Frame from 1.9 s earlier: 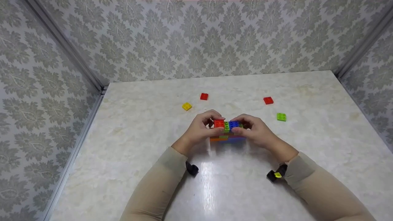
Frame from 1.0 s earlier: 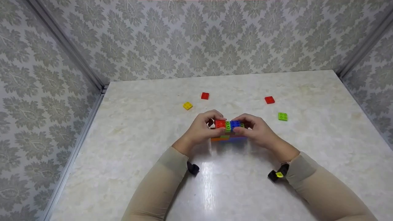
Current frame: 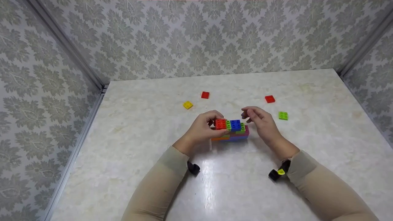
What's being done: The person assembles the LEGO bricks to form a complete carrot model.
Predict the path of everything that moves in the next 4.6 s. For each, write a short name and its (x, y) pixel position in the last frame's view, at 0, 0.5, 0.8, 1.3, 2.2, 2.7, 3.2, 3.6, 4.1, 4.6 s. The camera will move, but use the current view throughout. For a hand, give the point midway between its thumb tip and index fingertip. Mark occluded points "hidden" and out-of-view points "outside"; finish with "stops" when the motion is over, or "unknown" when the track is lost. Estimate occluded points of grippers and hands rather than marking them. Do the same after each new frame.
lime green LEGO brick: (283, 115) (283, 115) (283, 115) (283, 115) (265, 112) (249, 117) (241, 122) stops
right hand: (241, 109) (272, 98) (278, 103) (277, 112) (258, 111) (243, 117) (235, 121) stops

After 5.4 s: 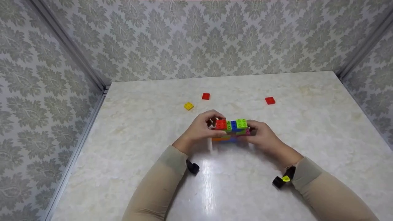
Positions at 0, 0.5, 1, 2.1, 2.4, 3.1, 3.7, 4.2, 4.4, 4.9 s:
yellow LEGO brick: (189, 106) (189, 106) (189, 106) (205, 107) (215, 107) (233, 122) stops
left hand: (222, 123) (182, 96) (186, 106) (201, 107) (211, 107) (228, 122) (228, 124) stops

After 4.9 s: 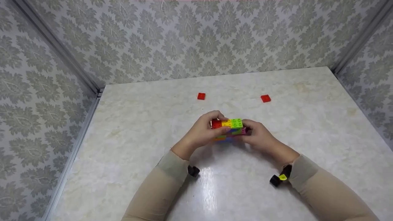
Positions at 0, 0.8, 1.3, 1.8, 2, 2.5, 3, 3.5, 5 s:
red LEGO brick: (201, 96) (201, 96) (201, 96) (201, 96) (202, 95) (202, 94) (201, 97) (200, 102) (210, 118)
left hand: (225, 125) (205, 100) (193, 88) (196, 91) (198, 94) (199, 95) (198, 98) (198, 103) (208, 120)

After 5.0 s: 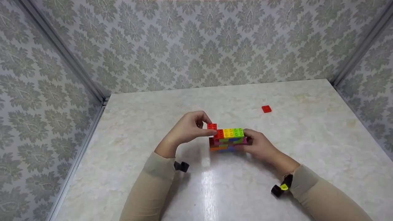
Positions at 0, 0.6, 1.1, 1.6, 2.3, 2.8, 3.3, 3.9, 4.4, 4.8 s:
left hand: (210, 129) (212, 134) (214, 133) (214, 133) (214, 141) stops
right hand: (231, 140) (231, 140) (231, 140) (230, 140) (230, 139) (242, 134) (263, 100) (262, 105) (263, 109) (264, 109)

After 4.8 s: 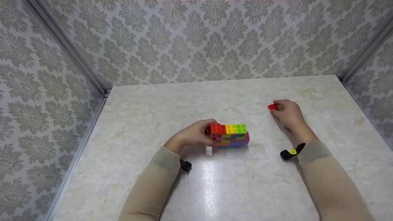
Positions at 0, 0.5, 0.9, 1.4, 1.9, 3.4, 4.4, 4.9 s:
red LEGO brick: (273, 107) (266, 108) (257, 111) (250, 114) (248, 122) (246, 126) (247, 127) (245, 121)
right hand: (268, 105) (259, 108) (251, 111) (242, 114) (240, 123) (237, 128) (240, 135) (239, 132)

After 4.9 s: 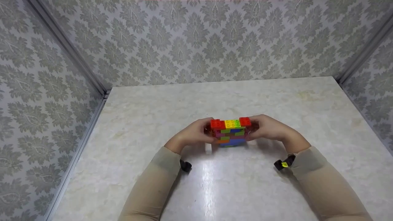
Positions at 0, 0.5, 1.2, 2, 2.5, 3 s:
multicolored LEGO model: (230, 133) (229, 126) (228, 118) stops
lime green LEGO brick: (238, 123) (236, 112) (235, 104) (234, 101) (233, 101) (233, 104)
yellow LEGO brick: (230, 124) (229, 113) (228, 105) (227, 101) (226, 101) (226, 104)
red LEGO brick: (216, 123) (214, 112) (215, 104) (214, 100) (214, 101) (214, 104)
red LEGO brick: (245, 122) (242, 110) (241, 102) (240, 98) (238, 99) (237, 102)
left hand: (216, 133) (213, 125) (209, 119) stops
right hand: (238, 133) (238, 125) (238, 117) stops

